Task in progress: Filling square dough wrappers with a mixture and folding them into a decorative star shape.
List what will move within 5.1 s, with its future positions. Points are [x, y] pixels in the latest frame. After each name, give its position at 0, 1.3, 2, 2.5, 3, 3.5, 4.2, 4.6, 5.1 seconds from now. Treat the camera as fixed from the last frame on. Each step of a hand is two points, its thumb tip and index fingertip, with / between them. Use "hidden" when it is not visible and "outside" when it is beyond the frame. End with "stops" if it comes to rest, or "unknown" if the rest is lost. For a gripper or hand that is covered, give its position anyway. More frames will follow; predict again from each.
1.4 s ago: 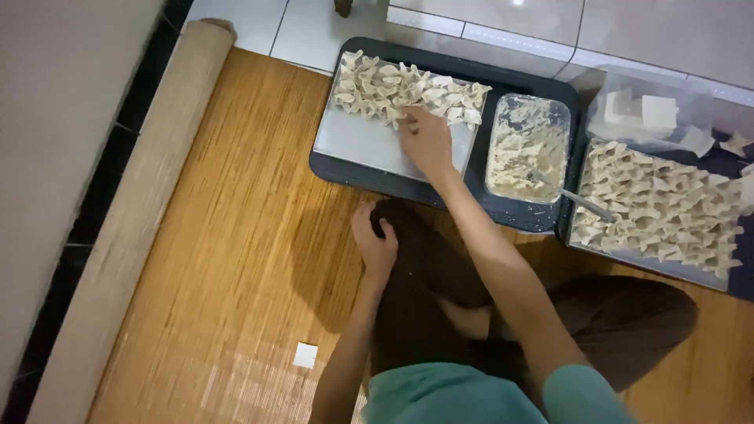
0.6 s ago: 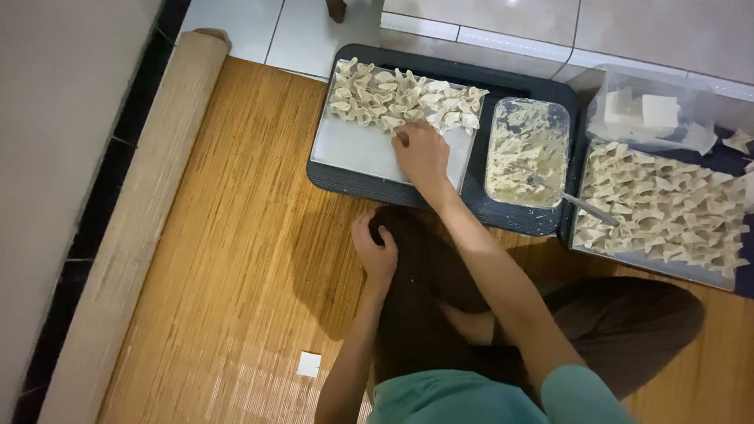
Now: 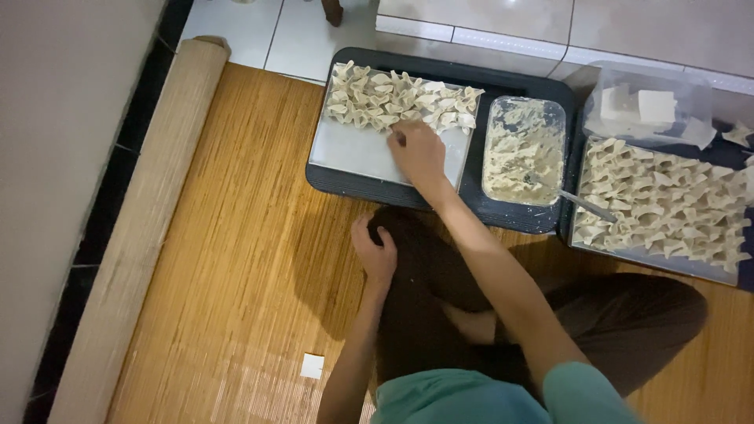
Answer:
square dough wrapper: [656, 106] [656, 106] [657, 109] [654, 166] [466, 260] [464, 247] [484, 232] stops
metal fork: [569, 197] [569, 197] [569, 197] [569, 197] [569, 197] [553, 193] [528, 155] [531, 162] [537, 149]
left hand: [377, 226]/[372, 213] [392, 231]/[391, 214] [393, 232]/[394, 220] [396, 233]/[398, 221] [455, 239]/[465, 224] [463, 229]/[470, 207] [482, 215]/[483, 194] stops
right hand: [390, 138]/[392, 134] [652, 130]/[670, 126] [687, 110]/[677, 115] [693, 174]/[668, 182] [478, 288]/[482, 279] [576, 212]/[566, 204] [532, 168]/[545, 155] [543, 163]/[545, 164] [551, 153]/[545, 155]

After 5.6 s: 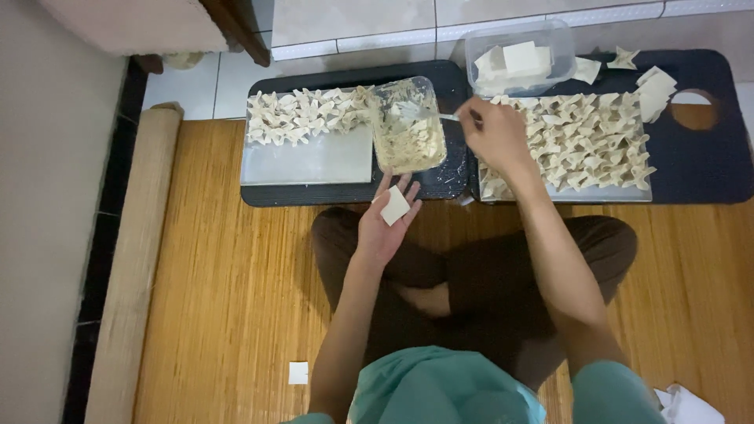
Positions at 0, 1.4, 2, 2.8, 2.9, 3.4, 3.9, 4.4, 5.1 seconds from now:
square dough wrapper: [394, 206] [392, 212] [377, 197] [372, 194] [373, 195] [359, 194] [369, 194] [377, 189] [361, 190]
metal fork: [445, 117] [460, 66] [454, 134] [417, 200] [419, 202] [442, 196] [425, 200] [450, 180] [461, 169]
left hand: [388, 190]/[389, 170] [391, 199]/[391, 176] [355, 181]/[368, 159] [347, 178]/[368, 150] [347, 180]/[369, 154] [329, 183]/[343, 153] [343, 188]/[349, 157] [363, 189]/[375, 173] [345, 191]/[356, 172]
right hand: [458, 119]/[453, 123] [470, 100]/[474, 89] [485, 152]/[464, 144] [453, 207]/[438, 204] [457, 207]/[440, 206] [485, 202]/[463, 198] [471, 206]/[449, 199] [499, 185]/[476, 182] [496, 180]/[476, 169]

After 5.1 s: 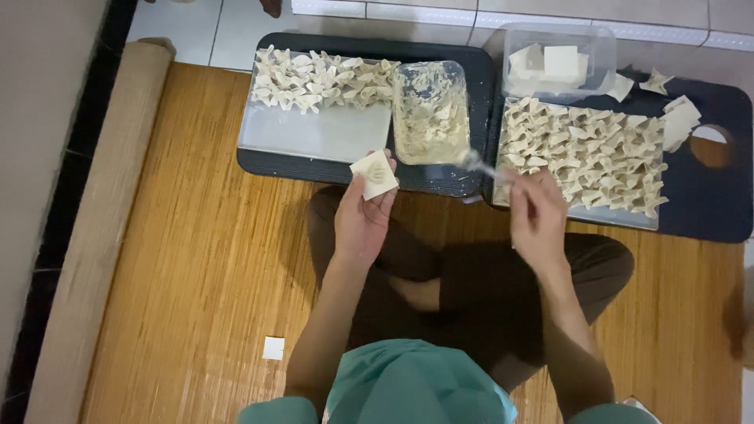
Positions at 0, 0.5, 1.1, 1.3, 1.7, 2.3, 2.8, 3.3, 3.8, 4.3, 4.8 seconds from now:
square dough wrapper: [375, 174] [389, 194] [383, 195] [380, 195] [385, 200] [380, 204] [379, 200] [379, 185] [385, 177] [379, 176] [374, 170]
metal fork: [484, 168] [507, 62] [520, 64] [521, 73] [468, 91] [459, 101] [474, 98] [480, 111] [444, 183] [439, 190] [447, 194]
left hand: [358, 173]/[372, 153] [375, 194]/[386, 175] [369, 195]/[380, 176] [367, 195]/[377, 176] [371, 199]/[381, 179] [366, 203]/[376, 184] [365, 200]/[373, 179] [364, 185]/[374, 164] [367, 180]/[373, 155] [368, 183]/[363, 157] [361, 178]/[352, 167]
right hand: [518, 186]/[501, 171] [503, 101]/[510, 84] [509, 107]/[520, 88] [528, 101]/[522, 82] [514, 104]/[496, 111] [478, 90]/[489, 93] [504, 86]/[496, 92] [513, 132]/[499, 120] [478, 197]/[461, 185] [479, 206]/[460, 200] [484, 208]/[467, 198]

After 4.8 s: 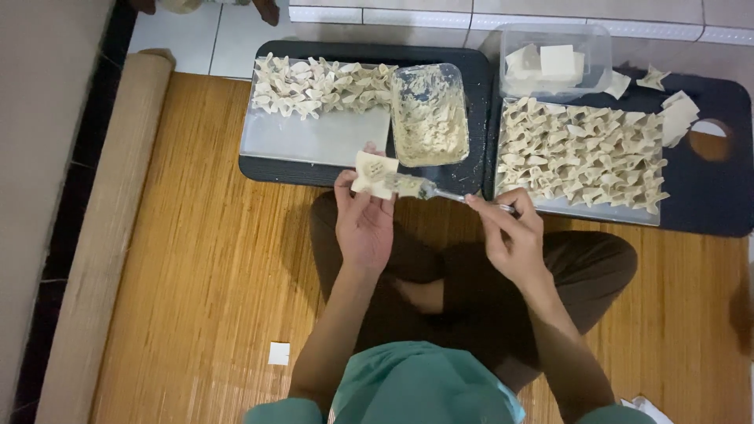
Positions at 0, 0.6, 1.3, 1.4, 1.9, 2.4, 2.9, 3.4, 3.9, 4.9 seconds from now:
metal fork: [448, 196] [433, 194] [432, 193] [439, 194] [437, 197] [450, 186] [467, 175] [453, 185] [447, 190] [457, 128]
left hand: [362, 182]/[353, 171] [365, 184]/[342, 156] [361, 184]/[338, 157] [359, 184]/[337, 157] [356, 184]/[330, 157] [362, 191]/[351, 167] [362, 183]/[356, 159] [355, 181]/[343, 158] [354, 182]/[340, 158] [351, 195]/[344, 175]
right hand: [486, 208]/[468, 199] [471, 211]/[455, 198] [470, 212]/[453, 201] [478, 213]/[462, 199] [477, 212]/[459, 204] [488, 204]/[471, 193] [508, 188]/[492, 177] [489, 200]/[475, 188] [485, 205]/[470, 194] [494, 150]/[473, 136]

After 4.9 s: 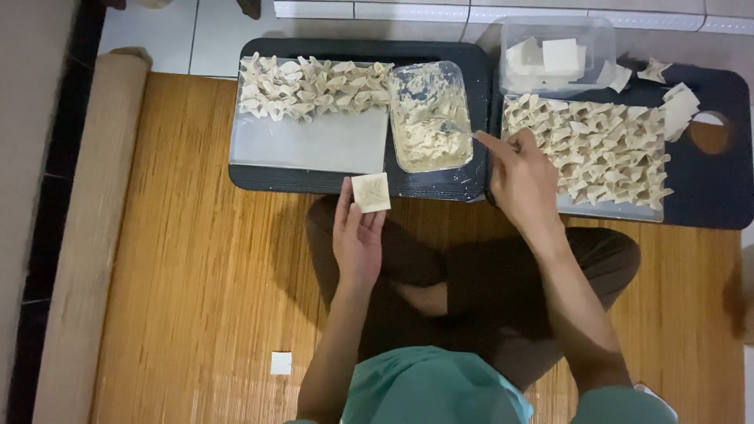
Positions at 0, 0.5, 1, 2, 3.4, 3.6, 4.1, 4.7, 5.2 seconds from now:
square dough wrapper: [371, 192] [373, 194] [375, 195] [381, 203] [386, 207] [383, 206] [382, 205] [385, 194] [388, 191]
metal fork: [462, 132] [456, 125] [458, 132] [448, 136] [471, 145] [465, 139] [474, 130] [491, 125] [491, 140]
left hand: [352, 205]/[344, 182] [355, 205]/[348, 184] [357, 206]/[350, 184] [365, 215]/[355, 190] [367, 218]/[361, 192] [364, 218]/[357, 191] [365, 217]/[358, 190] [368, 207]/[358, 179] [368, 203]/[361, 175]
right hand: [501, 154]/[479, 139] [481, 140]/[463, 129] [488, 147]/[470, 133] [468, 147]/[458, 137] [515, 157]/[494, 162] [511, 160]/[495, 153] [513, 112]/[492, 118] [534, 123]/[522, 116] [533, 148]/[511, 141]

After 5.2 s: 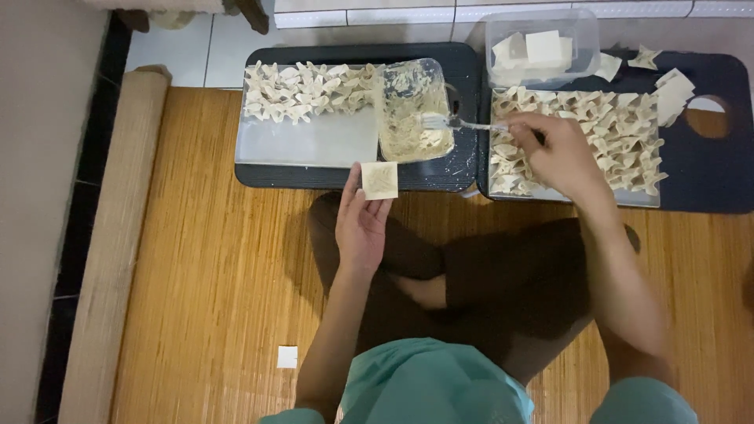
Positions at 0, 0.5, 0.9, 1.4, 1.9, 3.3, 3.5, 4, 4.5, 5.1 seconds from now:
square dough wrapper: [379, 180] [371, 184] [369, 186] [366, 185] [369, 184] [373, 171] [368, 172] [363, 168] [381, 171] [377, 167]
metal fork: [471, 125] [461, 147] [462, 149] [463, 146] [460, 139] [452, 171] [462, 168] [462, 164] [455, 170] [443, 176]
left hand: [359, 191]/[354, 167] [351, 194]/[346, 172] [349, 197]/[344, 174] [348, 196]/[341, 173] [350, 194]/[344, 171] [357, 186]/[351, 161] [357, 188]/[348, 161] [351, 186]/[339, 160] [364, 188]/[358, 175] [359, 182]/[349, 157]
right hand: [511, 130]/[491, 125] [495, 149]/[481, 148] [492, 149]/[479, 151] [495, 145]/[480, 146] [503, 147]/[485, 145] [499, 176]/[479, 168] [509, 176]/[492, 166] [510, 174]/[493, 163] [508, 175]/[489, 168] [490, 184]/[472, 176]

